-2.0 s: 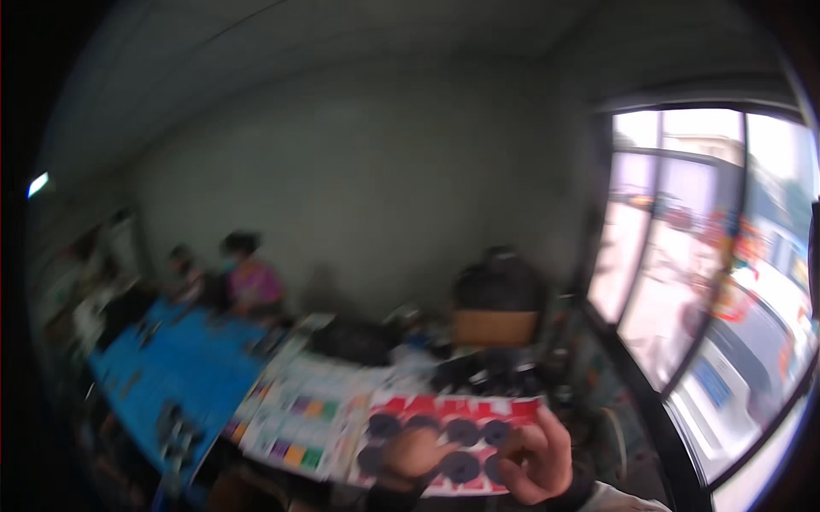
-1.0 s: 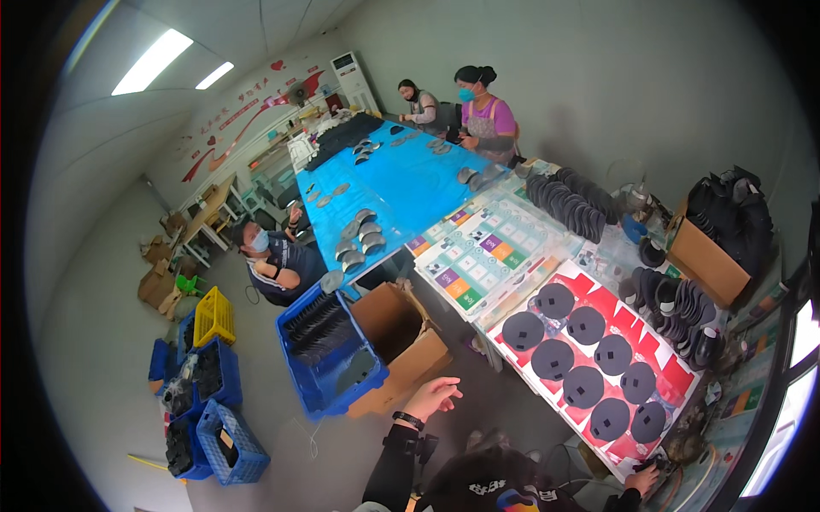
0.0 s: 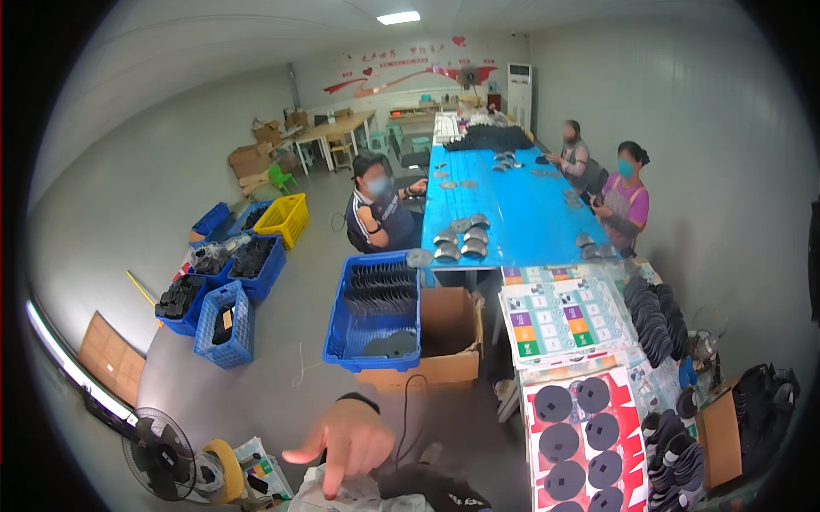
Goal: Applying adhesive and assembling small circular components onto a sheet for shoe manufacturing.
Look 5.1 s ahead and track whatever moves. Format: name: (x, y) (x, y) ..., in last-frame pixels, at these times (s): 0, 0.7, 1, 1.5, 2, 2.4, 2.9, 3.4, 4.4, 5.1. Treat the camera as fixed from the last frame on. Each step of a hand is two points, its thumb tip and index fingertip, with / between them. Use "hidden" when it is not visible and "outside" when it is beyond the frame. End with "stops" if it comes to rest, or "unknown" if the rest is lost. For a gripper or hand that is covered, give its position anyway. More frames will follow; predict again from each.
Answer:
black spray gun with hose: hidden (553, 487) (559, 421) (571, 407) (573, 403) (575, 409) (567, 421) (566, 404) (576, 439) (575, 450)
left hand: (280, 454)/(331, 496) (453, 368)/(456, 364) (403, 394)/(401, 389) (391, 403)/(389, 403) (411, 401)/(410, 401) (414, 403)/(412, 403) (407, 404)/(405, 403) (408, 397)/(407, 397) (404, 397)/(404, 398) (401, 394)/(401, 396)
right hand: outside (541, 494)/(547, 490) (552, 429)/(553, 428) (566, 412)/(568, 412) (569, 410)/(572, 406) (569, 412)/(573, 411) (564, 428)/(566, 428) (567, 411)/(570, 408) (569, 448)/(573, 446) (572, 456)/(575, 454)

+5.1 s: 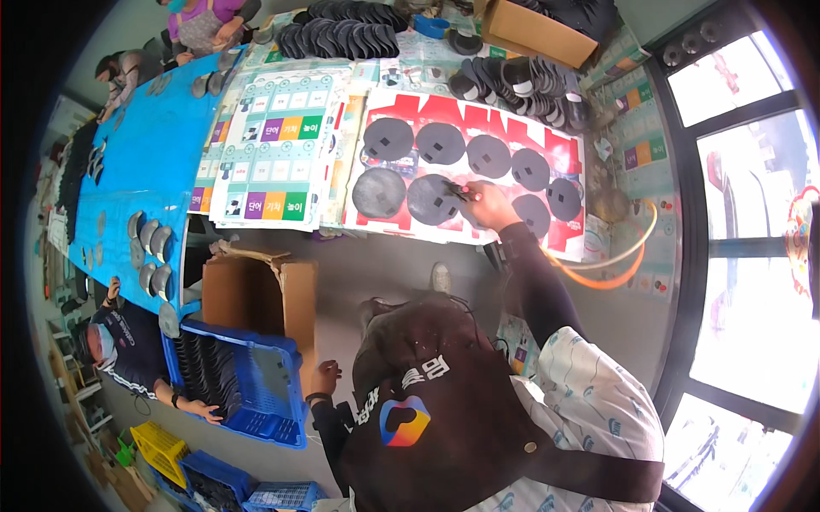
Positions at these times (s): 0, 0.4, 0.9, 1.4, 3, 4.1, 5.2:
black spray gun with hose: (460, 192) (473, 193) (469, 205) (514, 200) (515, 226) (554, 227) (560, 226)
left hand: (336, 364)/(337, 362) (351, 366)/(352, 365) (359, 367)/(359, 366) (365, 366)/(365, 365) (371, 361)/(372, 361) (372, 358)/(373, 355) (373, 357)/(372, 347)
right hand: (467, 198)/(464, 192) (480, 198)/(478, 194) (475, 206)/(471, 205) (520, 207)/(516, 200) (527, 224)/(521, 221) (559, 232)/(556, 230) (563, 233)/(560, 229)

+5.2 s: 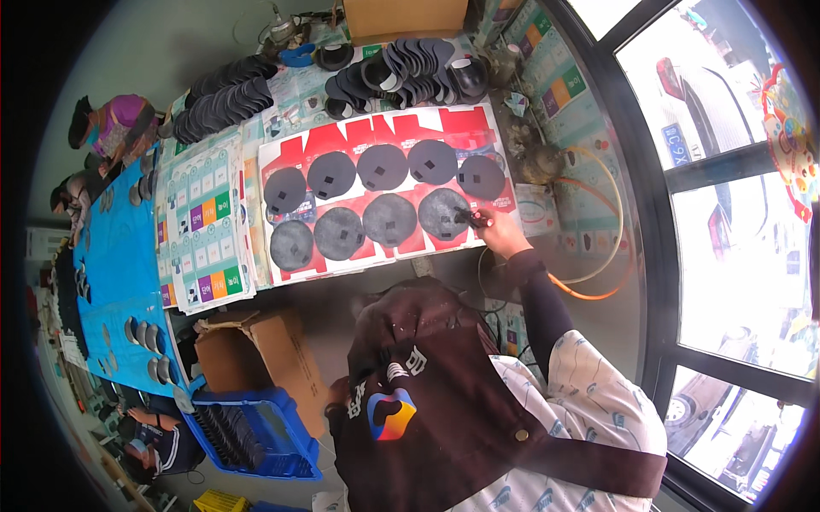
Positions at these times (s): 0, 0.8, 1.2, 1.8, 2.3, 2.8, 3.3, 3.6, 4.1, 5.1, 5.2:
black spray gun with hose: (474, 218) (503, 183) (516, 177) (515, 189) (527, 190) (511, 193) (514, 187) (512, 191) (519, 186) (534, 189) (533, 189)
left hand: (354, 385)/(352, 375) (355, 365)/(349, 355) (352, 356)/(348, 348) (342, 355)/(342, 349) (346, 360)/(346, 354) stops
right hand: (478, 224)/(477, 221) (508, 189)/(507, 186) (520, 185)/(518, 181) (518, 194)/(518, 192) (529, 197)/(528, 192) (513, 200)/(512, 197) (520, 195)/(519, 192) (512, 197)/(514, 194) (525, 193)/(523, 188) (533, 193)/(530, 190) (532, 194)/(529, 191)

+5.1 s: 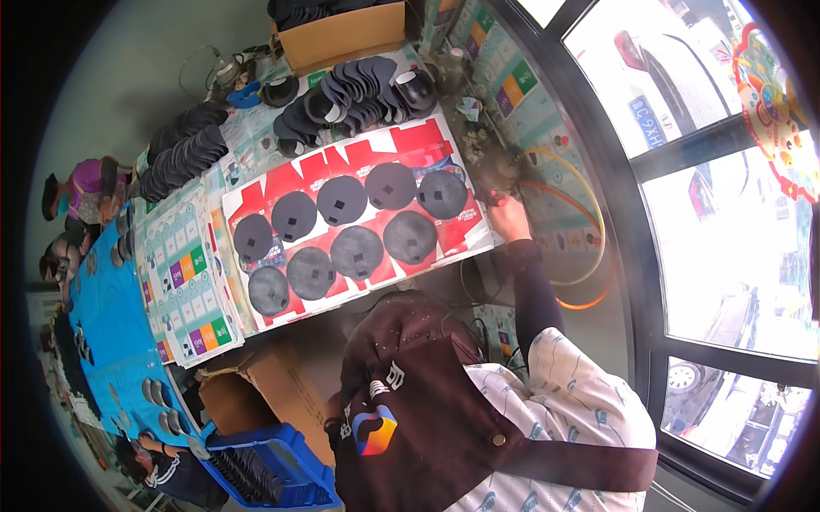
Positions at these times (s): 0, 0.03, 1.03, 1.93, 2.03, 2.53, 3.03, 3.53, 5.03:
black spray gun with hose: (495, 198) (494, 199) (410, 178) (418, 181) (418, 177) (421, 177) (442, 176) (417, 177) (411, 178)
left hand: (347, 393)/(345, 388) (348, 393)/(345, 388) (363, 399)/(360, 394) (359, 400)/(356, 395) (359, 400)/(355, 395) (348, 389)/(350, 387) (267, 353)/(262, 353) (245, 344)/(233, 335) (246, 347)/(236, 337)
right hand: (494, 204)/(491, 201) (494, 205)/(490, 201) (417, 184)/(412, 179) (427, 190)/(427, 185) (429, 185)/(426, 180) (432, 184)/(430, 182) (439, 186)/(438, 183) (422, 190)/(422, 183) (418, 185)/(420, 191)

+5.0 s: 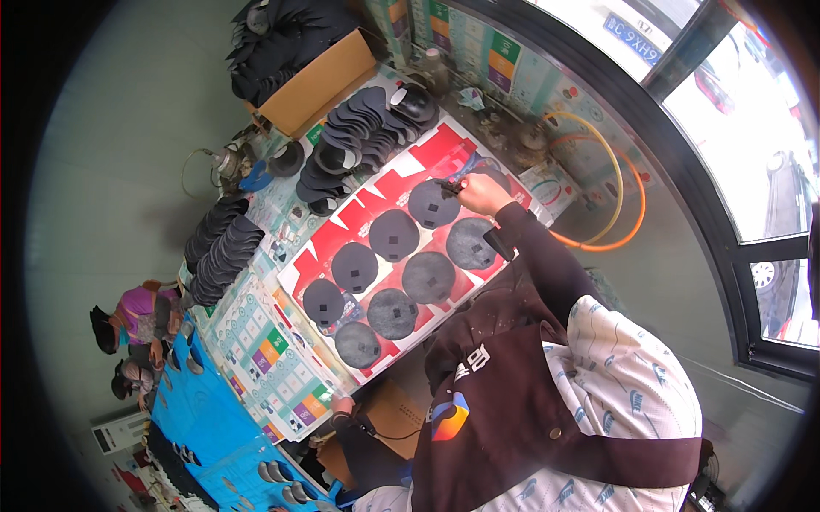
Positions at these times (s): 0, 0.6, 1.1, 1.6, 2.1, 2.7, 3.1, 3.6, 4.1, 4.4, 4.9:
black spray gun with hose: (450, 188) (457, 196) (583, 243) (541, 233) (498, 229) (535, 250) (566, 253) (576, 257) (573, 251) (582, 252) (556, 226)
printed sheet with purple, orange and green blocks: (275, 371) (282, 360) (284, 333) (283, 343) (286, 347) (292, 357) (286, 359) stops
left hand: (353, 401)/(340, 395) (346, 402)/(336, 399) (345, 328)/(335, 333) (335, 390)/(342, 384) (333, 374)/(341, 370) (315, 405)/(313, 412) (508, 188)/(488, 170) (516, 134)/(513, 131) (530, 138)/(525, 134) (526, 142)/(520, 132) (514, 283)/(505, 274)
right hand: (460, 192)/(464, 196) (461, 200)/(463, 203) (591, 258)/(582, 246) (556, 247)/(545, 244) (517, 243)/(504, 236) (537, 264)/(531, 251) (576, 265)/(572, 260) (586, 264)/(579, 257) (582, 258)/(574, 251) (589, 259)/(582, 252) (567, 243)/(564, 233)

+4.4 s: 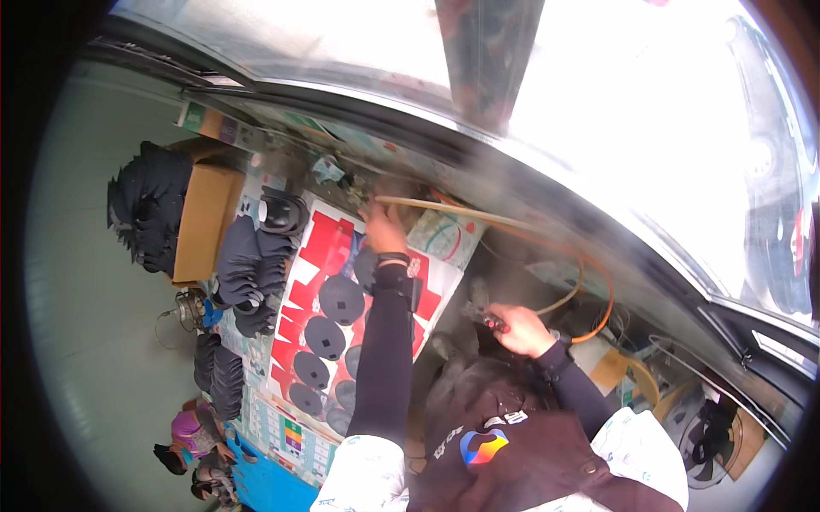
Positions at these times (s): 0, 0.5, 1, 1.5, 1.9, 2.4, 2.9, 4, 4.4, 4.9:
black spray gun with hose: (487, 319) (433, 325) (349, 315) (334, 315) (335, 319) (333, 317) (332, 320) (329, 296) stops
left hand: (389, 206)/(378, 196) (427, 370)/(421, 357) (372, 455)/(362, 457) (363, 454)/(355, 449) (366, 453)/(358, 447) (375, 453)/(356, 451) stops
right hand: (496, 325)/(488, 315) (449, 340)/(446, 326) (357, 320)/(355, 308) (340, 321)/(338, 309) (340, 322)/(339, 312) (340, 321)/(339, 310) (340, 321)/(340, 310) (335, 303)/(335, 292) (341, 302)/(336, 292) (342, 299)/(340, 286)

